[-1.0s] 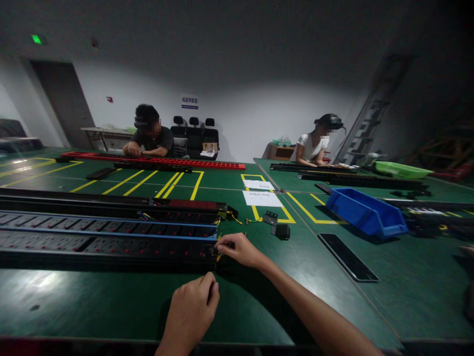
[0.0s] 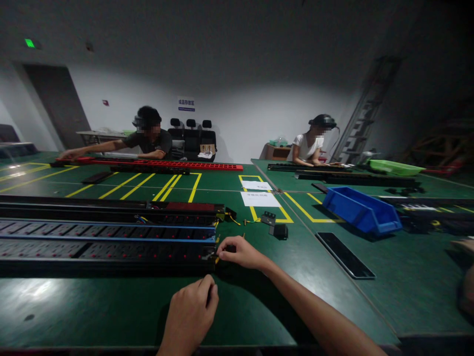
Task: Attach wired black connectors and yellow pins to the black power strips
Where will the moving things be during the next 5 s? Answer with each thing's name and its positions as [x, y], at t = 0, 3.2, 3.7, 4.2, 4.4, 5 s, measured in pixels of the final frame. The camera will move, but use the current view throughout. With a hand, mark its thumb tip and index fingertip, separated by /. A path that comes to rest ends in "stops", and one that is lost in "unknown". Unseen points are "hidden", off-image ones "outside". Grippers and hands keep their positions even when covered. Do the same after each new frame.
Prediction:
right hand: [219, 256]/[218, 257] [221, 256]/[218, 258] [221, 256]/[218, 258] [221, 256]/[218, 256] [221, 253]/[217, 250] [228, 236]/[228, 238]

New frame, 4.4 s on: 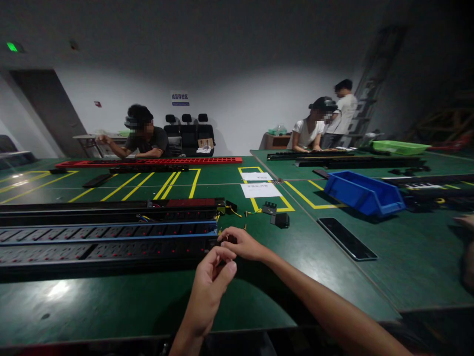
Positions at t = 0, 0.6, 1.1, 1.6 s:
left hand: [236, 261]/[233, 259] [225, 272]/[220, 275] [221, 275]/[215, 292] [226, 279]/[217, 303]
right hand: [223, 246]/[219, 244] [228, 229]/[229, 231] stops

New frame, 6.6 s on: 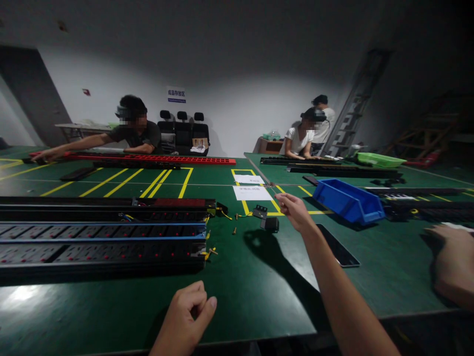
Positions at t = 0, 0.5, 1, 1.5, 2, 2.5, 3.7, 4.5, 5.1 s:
black connector block: [272, 224] [272, 220] [274, 222] [273, 201] [227, 247] [218, 258] [213, 256] stops
right hand: [277, 196]/[275, 200] [270, 210]/[271, 211] [274, 225]/[272, 216] [272, 202]/[271, 202] [231, 248]/[231, 245] [221, 254]/[219, 250] [218, 250]/[209, 249] [216, 250]/[207, 249] [243, 209]/[237, 219]

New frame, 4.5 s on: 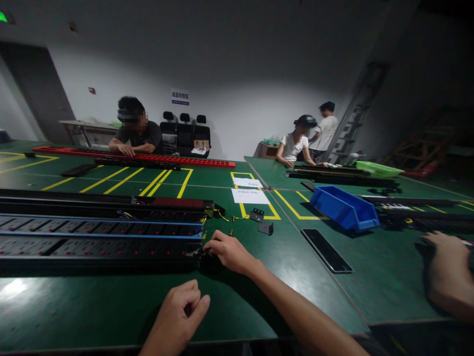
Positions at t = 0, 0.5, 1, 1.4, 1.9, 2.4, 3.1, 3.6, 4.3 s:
right hand: [212, 251]/[202, 250] [239, 212]/[233, 222] unknown

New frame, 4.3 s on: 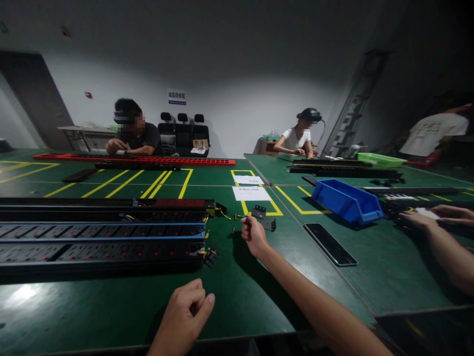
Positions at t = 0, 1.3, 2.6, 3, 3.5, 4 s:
small yellow pin: [233, 230] [233, 230] [231, 229] [225, 221] [223, 219] [211, 216]
left hand: [212, 293]/[195, 319] [213, 293]/[195, 320] [216, 290]/[209, 311] [219, 235]/[222, 226] [219, 223]/[221, 224] [199, 214]/[200, 213]
right hand: [246, 214]/[245, 221] [243, 214]/[243, 222] [230, 230]/[228, 233] [222, 228]/[224, 222] [226, 224]/[225, 220] [214, 224]/[210, 216]

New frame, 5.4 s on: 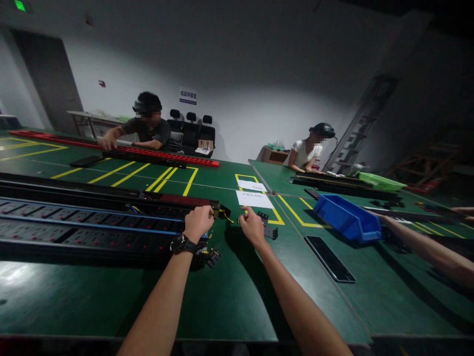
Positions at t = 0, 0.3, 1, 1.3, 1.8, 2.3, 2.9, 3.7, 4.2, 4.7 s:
black connector block: [271, 232] [269, 227] [250, 220] [242, 217] [217, 219] [217, 218] [216, 220] [214, 215] [213, 216] hidden
small yellow pin: [239, 220] [239, 220] [239, 220] hidden hidden hidden hidden [241, 219] [231, 218] [218, 218]
right hand: [242, 217]/[240, 209] [272, 221]/[270, 214] unknown

